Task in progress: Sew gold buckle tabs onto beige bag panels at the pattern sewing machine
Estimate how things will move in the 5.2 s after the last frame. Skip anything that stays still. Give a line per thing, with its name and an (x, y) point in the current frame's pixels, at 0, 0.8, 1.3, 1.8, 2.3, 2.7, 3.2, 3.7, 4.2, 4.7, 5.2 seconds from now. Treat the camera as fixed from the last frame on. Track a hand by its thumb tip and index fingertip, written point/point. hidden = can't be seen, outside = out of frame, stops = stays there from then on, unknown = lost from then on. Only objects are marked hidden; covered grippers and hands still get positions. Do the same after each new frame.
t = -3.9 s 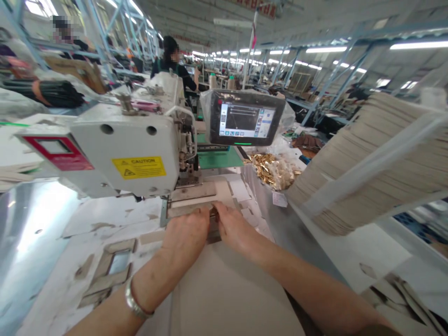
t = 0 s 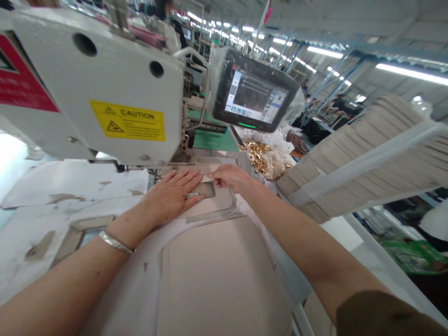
beige bag panel: (213, 199) (213, 199) (213, 199) (213, 199) (182, 199) (154, 202) (165, 196) (194, 196) (203, 194) (210, 194) (272, 233)
beige bag panel: (218, 278) (218, 278) (218, 278) (218, 278) (218, 278) (218, 278) (218, 278) (218, 278) (218, 278) (251, 283) (247, 266)
gold buckle: (214, 178) (211, 180) (211, 179) (213, 179) (194, 181) (172, 181) (181, 176) (206, 176) (212, 175) hidden hidden
beige fabric tab: (206, 178) (195, 179) (189, 181) (191, 181) (171, 181) (145, 183) (156, 177) (182, 177) (187, 176) (189, 178) hidden
left hand: (201, 197)/(201, 177) (207, 197)/(207, 185) (179, 201)/(175, 187) (175, 201)/(174, 196) (164, 199)/(150, 194) (141, 202)/(117, 197) (149, 196)/(130, 189) (145, 199)/(143, 183) (186, 223)/(185, 218) (207, 244)/(217, 246) (208, 240)/(216, 250)
right hand: (208, 176)/(215, 175) (206, 180)/(213, 180) (210, 180)/(214, 181) (212, 181)/(214, 180) (193, 183)/(195, 182) (170, 185)/(172, 185) (180, 179)/(180, 180) (204, 178)/(206, 177) (209, 176)/(213, 176) (222, 175)/(223, 176) unknown

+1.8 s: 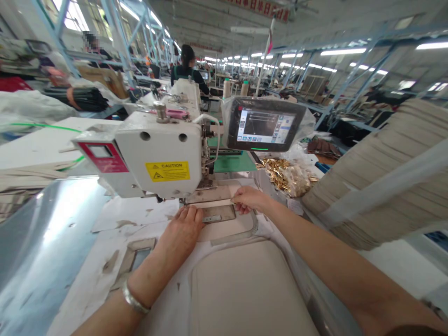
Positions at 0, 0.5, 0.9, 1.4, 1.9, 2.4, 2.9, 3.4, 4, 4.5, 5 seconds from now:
beige bag panel: (224, 221) (205, 226) (184, 229) (193, 222) (215, 221) (224, 218) (229, 219) (293, 260) outside hidden hidden
beige bag panel: (246, 294) (246, 294) (246, 294) (246, 294) (246, 294) (246, 294) (278, 319) (269, 296) (256, 234) (264, 213) (221, 214)
gold buckle: (233, 201) (216, 204) (198, 205) (205, 199) (227, 198) (233, 196) hidden hidden hidden hidden hidden
beige fabric tab: (214, 203) (197, 205) (178, 208) (185, 202) (206, 201) (210, 199) (212, 201) hidden hidden hidden hidden
left hand: (201, 223)/(200, 219) (192, 222)/(181, 218) (174, 225)/(158, 222) (180, 220)/(167, 213) (178, 222)/(176, 208) (211, 245)/(210, 240) (231, 268)/(240, 270) (231, 263)/(239, 274) (235, 259)/(240, 250) (232, 264)/(238, 248) (219, 272)/(210, 244)
right hand: (233, 203)/(234, 202) (216, 206)/(217, 205) (197, 209)/(198, 208) (204, 202)/(205, 203) (225, 200)/(226, 199) (230, 198)/(233, 198) (241, 196)/(242, 197) unknown

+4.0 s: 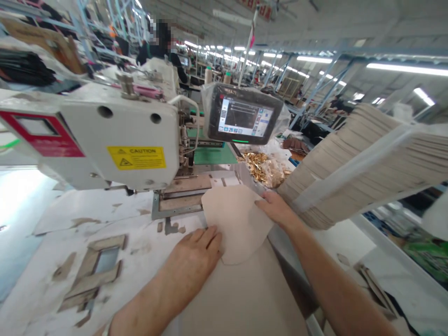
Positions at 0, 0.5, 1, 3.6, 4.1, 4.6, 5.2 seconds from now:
beige bag panel: (235, 222) (243, 203) (201, 206) (214, 213) stops
gold buckle: hidden hidden hidden hidden (243, 173) (225, 188) (206, 202)
left hand: (214, 249)/(220, 240) (212, 254)/(218, 238) (198, 263)/(189, 237) outside unknown
right hand: (257, 202)/(256, 204) (264, 189)/(262, 189) (220, 192)/(221, 193) unknown

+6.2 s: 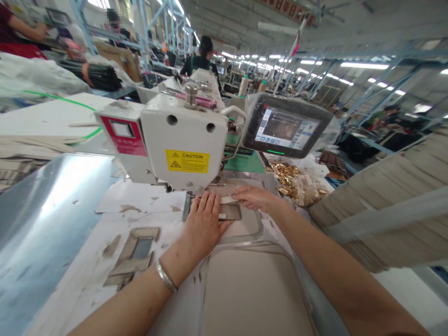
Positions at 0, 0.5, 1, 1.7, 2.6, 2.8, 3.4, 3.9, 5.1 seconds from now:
left hand: (229, 220)/(219, 197) (225, 220)/(218, 196) (226, 220)/(221, 197) (227, 220)/(221, 197) (227, 220)/(221, 197) (226, 220)/(222, 199) (211, 221)/(206, 203) (215, 220)/(207, 203) (210, 217)/(195, 208)
right hand: (229, 197)/(237, 198) (234, 200)/(239, 197) (235, 199)/(240, 201) (233, 200)/(243, 198) (235, 201)/(241, 199) stops

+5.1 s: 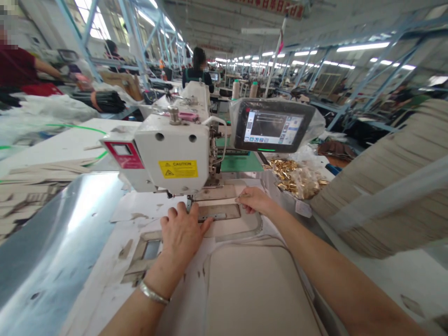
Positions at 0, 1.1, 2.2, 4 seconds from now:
beige bag panel: (230, 221) (194, 225) (216, 216) outside
beige bag panel: (256, 294) (256, 294) (256, 294) (266, 317)
gold buckle: (237, 200) (209, 202) (231, 196) hidden
beige fabric tab: (217, 203) (186, 204) (211, 198) hidden
left hand: (209, 216)/(196, 210) (172, 221)/(161, 212) (181, 216)/(175, 210) (238, 261)/(237, 267)
right hand: (236, 200)/(240, 201) (208, 205)/(210, 204) (231, 197)/(233, 197) unknown

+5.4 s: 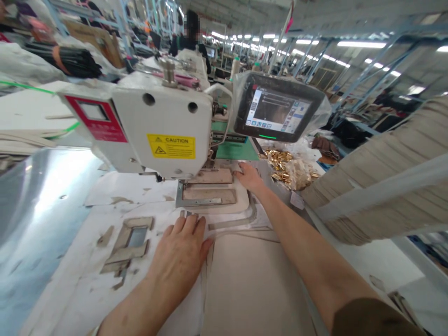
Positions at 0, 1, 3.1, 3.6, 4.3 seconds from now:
left hand: (208, 239)/(205, 224) (205, 245)/(195, 222) unknown

